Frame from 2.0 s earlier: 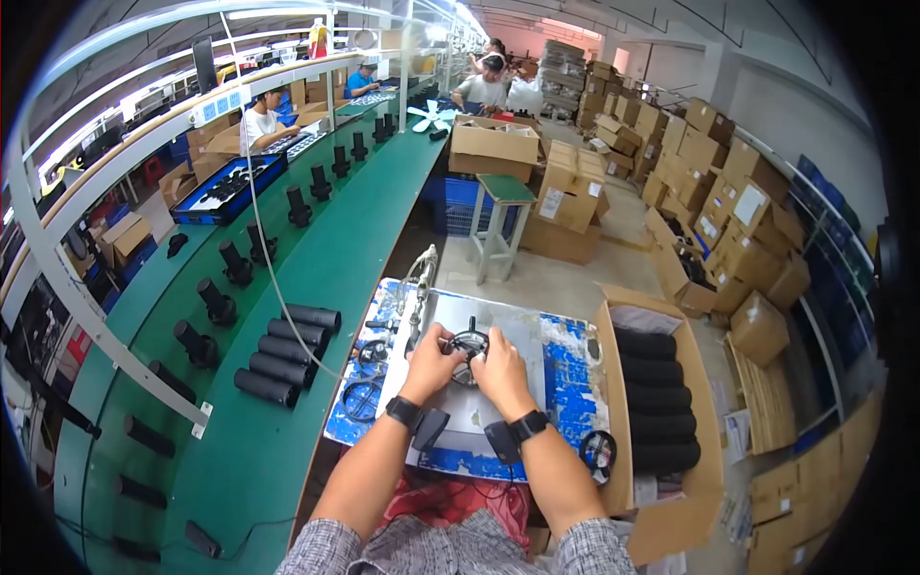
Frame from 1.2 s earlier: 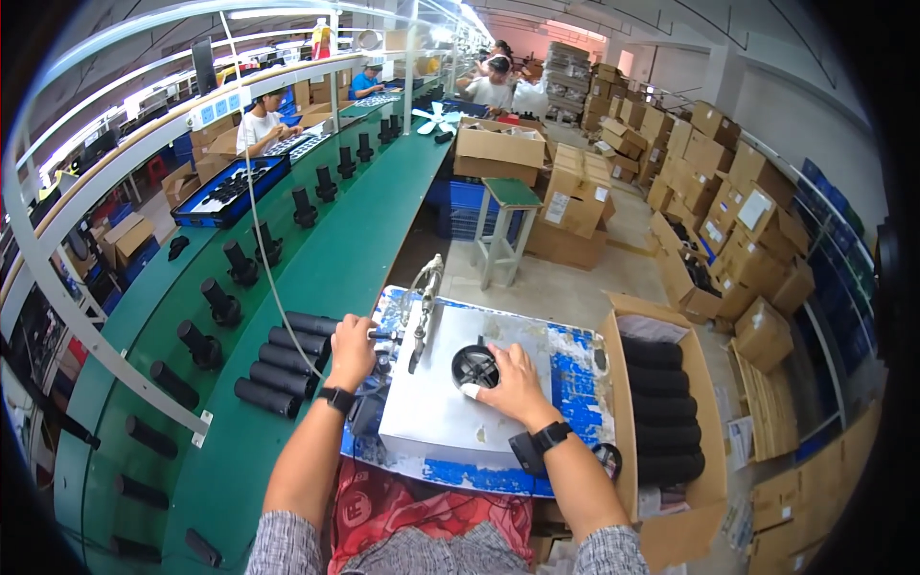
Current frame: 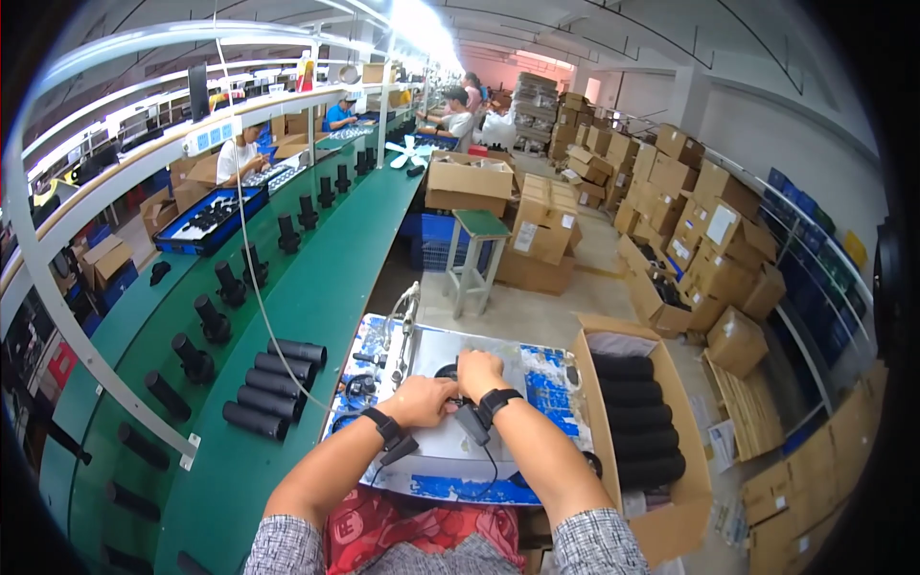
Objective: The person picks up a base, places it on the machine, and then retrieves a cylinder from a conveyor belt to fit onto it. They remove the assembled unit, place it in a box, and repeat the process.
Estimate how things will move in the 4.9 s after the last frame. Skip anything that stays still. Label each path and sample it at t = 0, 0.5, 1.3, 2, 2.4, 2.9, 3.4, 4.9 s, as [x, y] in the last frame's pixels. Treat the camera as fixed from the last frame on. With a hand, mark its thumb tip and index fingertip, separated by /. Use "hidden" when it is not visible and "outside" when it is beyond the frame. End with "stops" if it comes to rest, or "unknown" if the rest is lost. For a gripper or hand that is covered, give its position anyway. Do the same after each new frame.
black plastic cylinder: [167, 395] [167, 395] [157, 390] [479, 359] [471, 358] [460, 363] [463, 364] [470, 364]
left hand: [456, 409]/[453, 397] [458, 409]/[459, 394] [166, 387]/[165, 369] [388, 392]/[382, 366] [412, 421]/[411, 402] [413, 422]/[413, 406] [414, 421]/[416, 405] [365, 367]/[367, 354]
right hand: [463, 383]/[469, 365] [465, 374]/[471, 363] [483, 438]/[485, 431] [453, 385]/[472, 357] [452, 378]/[471, 354] [454, 385]/[462, 358] [462, 398]/[455, 370] [462, 385]/[475, 362]

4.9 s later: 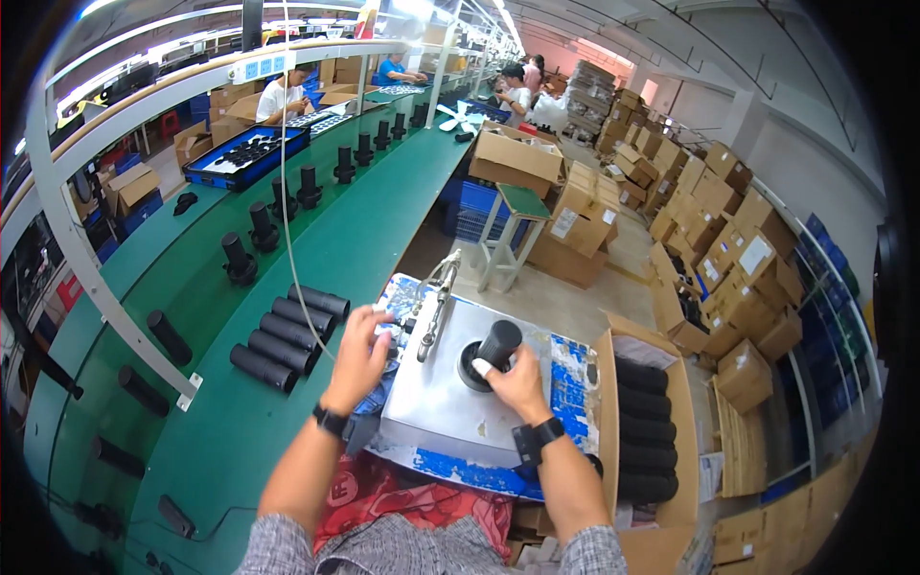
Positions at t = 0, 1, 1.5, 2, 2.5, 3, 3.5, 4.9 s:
black spoked ring base: [477, 368] [254, 344] [196, 310] [237, 272] stops
black plastic cylinder: [497, 346] [234, 353] [185, 291] [231, 255] stops
black spoked ring base: [594, 467] [594, 467] [594, 467] [585, 471] [522, 464] [467, 480] [464, 432] [475, 365]
left hand: [387, 333]/[391, 319] [265, 369]/[227, 342] [183, 280]/[175, 259] [245, 363]/[239, 348] [496, 495]/[505, 458] [461, 468]/[463, 433] [458, 440]/[453, 413] [379, 333]/[381, 318]
right hand: [483, 365]/[500, 344] [470, 425]/[478, 411] [571, 488]/[576, 483] [570, 484]/[574, 477] [538, 496]/[534, 485] [483, 474]/[477, 443] [472, 447]/[486, 411] [467, 390]/[491, 348]

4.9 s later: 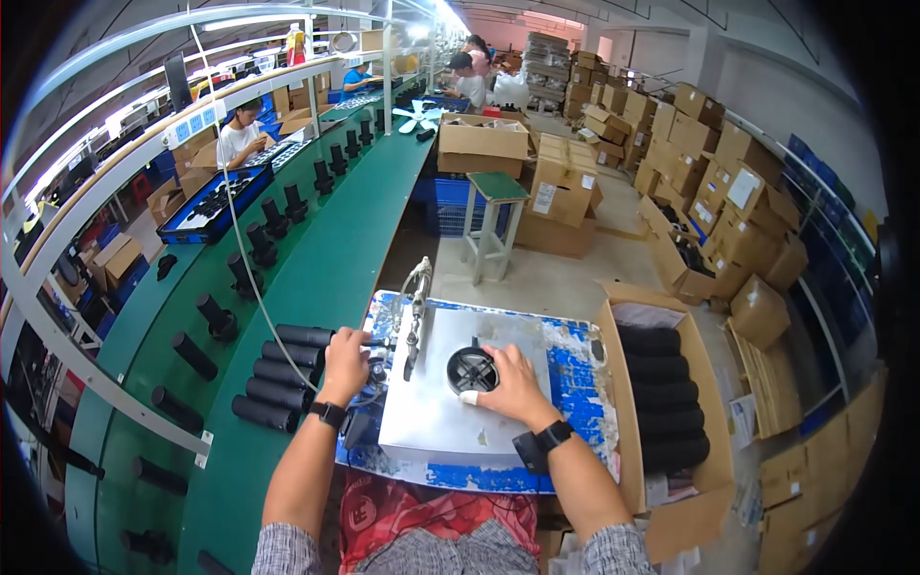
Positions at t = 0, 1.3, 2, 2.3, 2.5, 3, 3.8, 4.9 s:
black plastic cylinder: [195, 356] [195, 356] [195, 356] [201, 346] [203, 341] [271, 342] [501, 335] [478, 353]
left hand: [373, 355]/[371, 340] [473, 400]/[473, 388] [257, 326]/[254, 322] [220, 322]/[213, 309] [211, 335]/[209, 324] [360, 417]/[362, 381] [429, 417]/[431, 407] [379, 341]/[376, 338]
right hand: [469, 398]/[487, 350] [482, 357]/[485, 343] [527, 418]/[540, 404] [517, 429]/[528, 414] [511, 430]/[521, 415] [411, 446]/[428, 397] [480, 349]/[515, 326] [467, 374]/[485, 346]

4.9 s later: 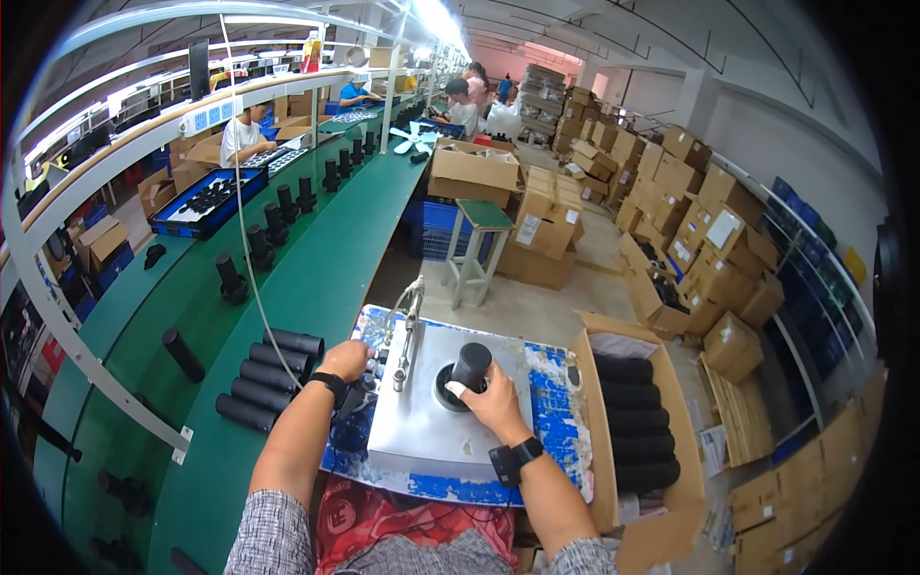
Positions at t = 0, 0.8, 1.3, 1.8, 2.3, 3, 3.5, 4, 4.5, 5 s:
black spoked ring base: [456, 388] [271, 342] [207, 318] [223, 307] stops
black plastic cylinder: [469, 368] [355, 439] [197, 302] [216, 292] stops
black plastic cylinder: [183, 355] [183, 355] [184, 352] [185, 350] [252, 453] [247, 433] stops
black plastic cylinder: [141, 440] [141, 440] [141, 440] [141, 440] [141, 440] [179, 391] [223, 468] [249, 442] [241, 457] [241, 457]
black spoked ring base: hidden hidden hidden hidden hidden hidden [544, 465] [532, 467] [564, 465] [463, 463]
left hand: [369, 351]/[365, 348] [374, 454]/[345, 406] [207, 296]/[189, 280] [194, 335]/[175, 318] [226, 426]/[216, 421] [178, 402]/[179, 374] [200, 443]/[198, 435] [235, 440]/[213, 421] [448, 495]/[454, 475] [460, 471]/[452, 448]
right hand: [456, 387]/[475, 362] [368, 467]/[368, 423] [429, 450]/[430, 424] [430, 448]/[432, 422] [434, 444]/[437, 422] [435, 439]/[440, 424] [455, 455]/[456, 438] [535, 483]/[539, 475] [566, 479]/[566, 467] [481, 467]/[484, 441]

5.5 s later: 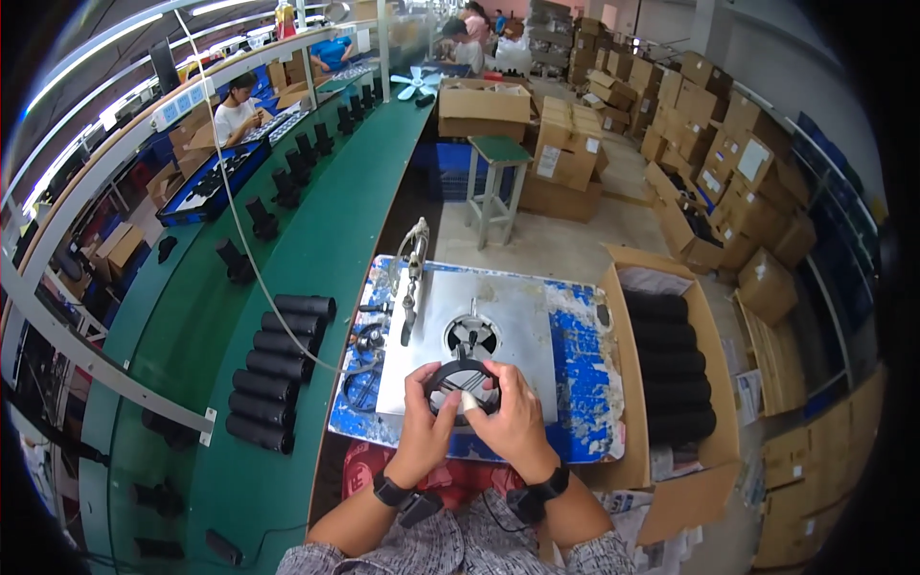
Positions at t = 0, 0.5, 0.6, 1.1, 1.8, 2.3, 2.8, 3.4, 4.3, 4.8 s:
black plastic cylinder: [259, 433] [259, 433] [259, 433] [259, 433] [259, 433] [259, 433] [259, 433] [262, 435] [396, 469] [507, 311]
black spoked ring base: [461, 388] [470, 320] [470, 322] [474, 334] [476, 336] [472, 329] [466, 331] [472, 337] stops
left hand: [455, 391]/[435, 368] [468, 329]/[454, 314] [466, 330]/[452, 314] [406, 326]/[405, 315] [398, 302]/[396, 287] [476, 363]/[474, 347] [477, 365]/[471, 351] [275, 425]/[271, 408] [407, 494]/[405, 441] [431, 390]/[434, 370]
right hand: [469, 399]/[487, 363] [485, 334]/[494, 313] [487, 335]/[493, 310] [470, 362]/[495, 313] [470, 358]/[495, 310] [483, 323]/[488, 302] [484, 326]/[485, 314] [527, 367]/[536, 354] [401, 492]/[402, 445] [491, 323]/[506, 302]

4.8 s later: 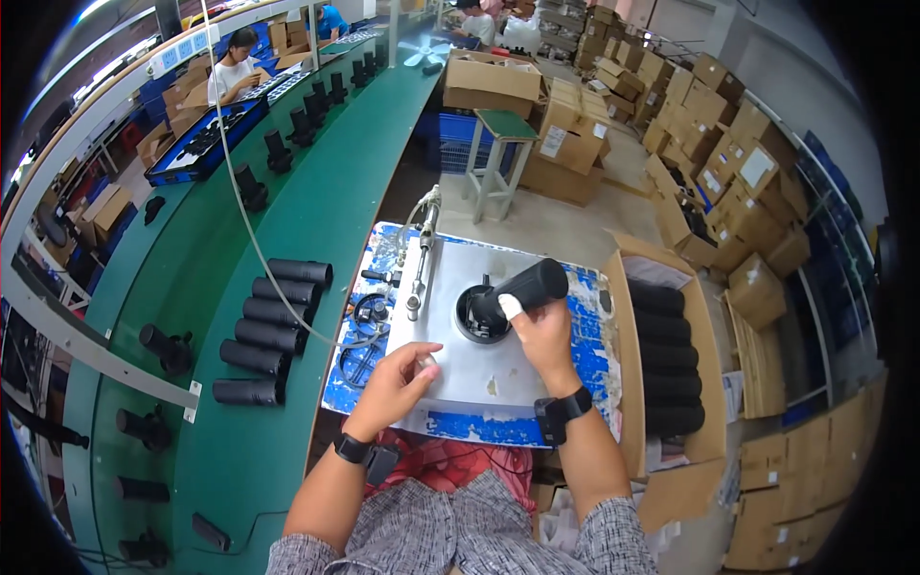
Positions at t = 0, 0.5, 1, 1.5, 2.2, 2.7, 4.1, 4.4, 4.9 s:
black plastic cylinder: [523, 290] [503, 289] [490, 289] [492, 292] [495, 294] [517, 264] [339, 445] [184, 341] [158, 332]
black spoked ring base: [483, 313] [483, 313] [483, 313] [483, 313] [483, 313] [492, 290] hidden [201, 366] [171, 344]
left hand: [436, 370]/[440, 349] [438, 373]/[441, 356] [441, 374]/[445, 356] [439, 373]/[442, 356] [381, 278]/[376, 275] [366, 369]/[361, 345] [373, 452]/[330, 410] [208, 339]/[176, 309] [160, 314]/[145, 305]
right hand: [504, 301]/[519, 281] [483, 310]/[506, 278] [485, 316]/[492, 282] [484, 317]/[496, 284] [487, 315]/[506, 290] [508, 278]/[527, 253] [347, 453]/[350, 413] [435, 393]/[432, 376] [484, 385]/[486, 375]

